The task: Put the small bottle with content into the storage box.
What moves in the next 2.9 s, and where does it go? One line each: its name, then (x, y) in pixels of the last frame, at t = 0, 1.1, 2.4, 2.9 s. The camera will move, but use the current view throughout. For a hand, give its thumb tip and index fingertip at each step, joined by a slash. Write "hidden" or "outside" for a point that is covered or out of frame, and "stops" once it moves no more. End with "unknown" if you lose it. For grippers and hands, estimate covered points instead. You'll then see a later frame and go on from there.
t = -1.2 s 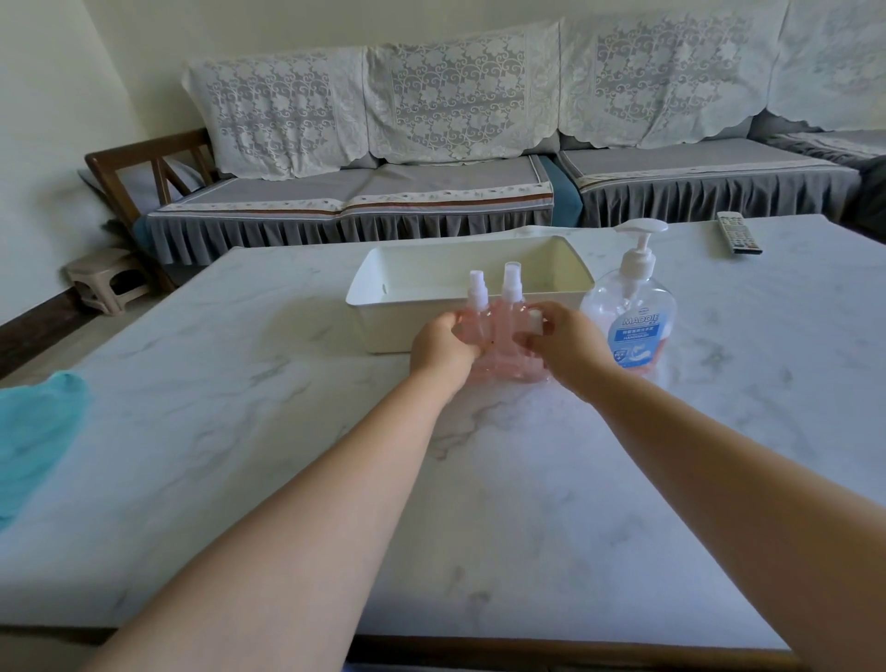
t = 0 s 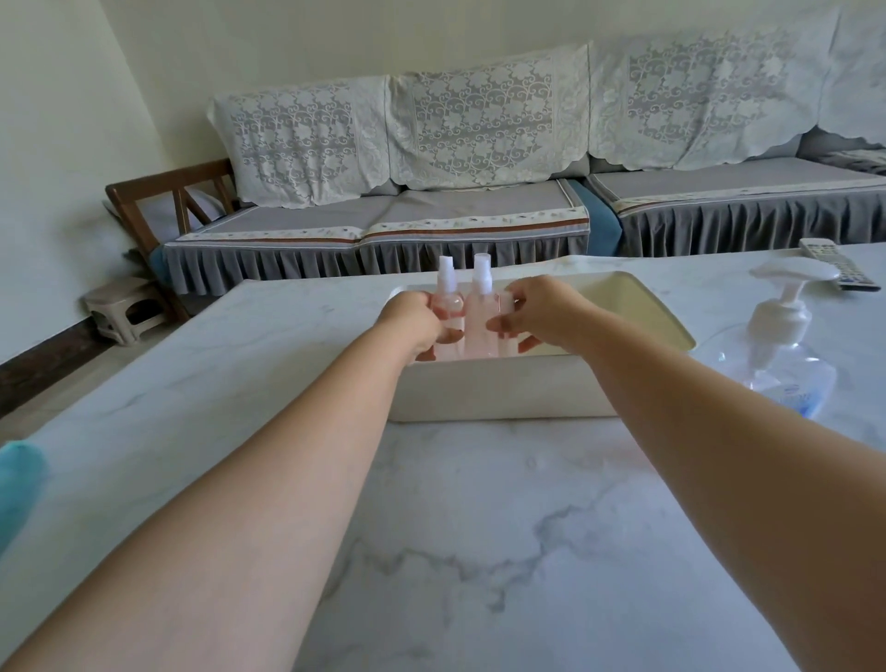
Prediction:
clear pump bottle with blue label: (768, 371) (768, 371) (768, 371) (751, 320)
left hand: (461, 335)/(456, 312) (439, 314)/(418, 289) (628, 394)/(631, 349) (622, 391)/(635, 353)
right hand: (486, 328)/(499, 319) (548, 307)/(547, 288) (709, 379)/(824, 356) (702, 324)/(797, 318)

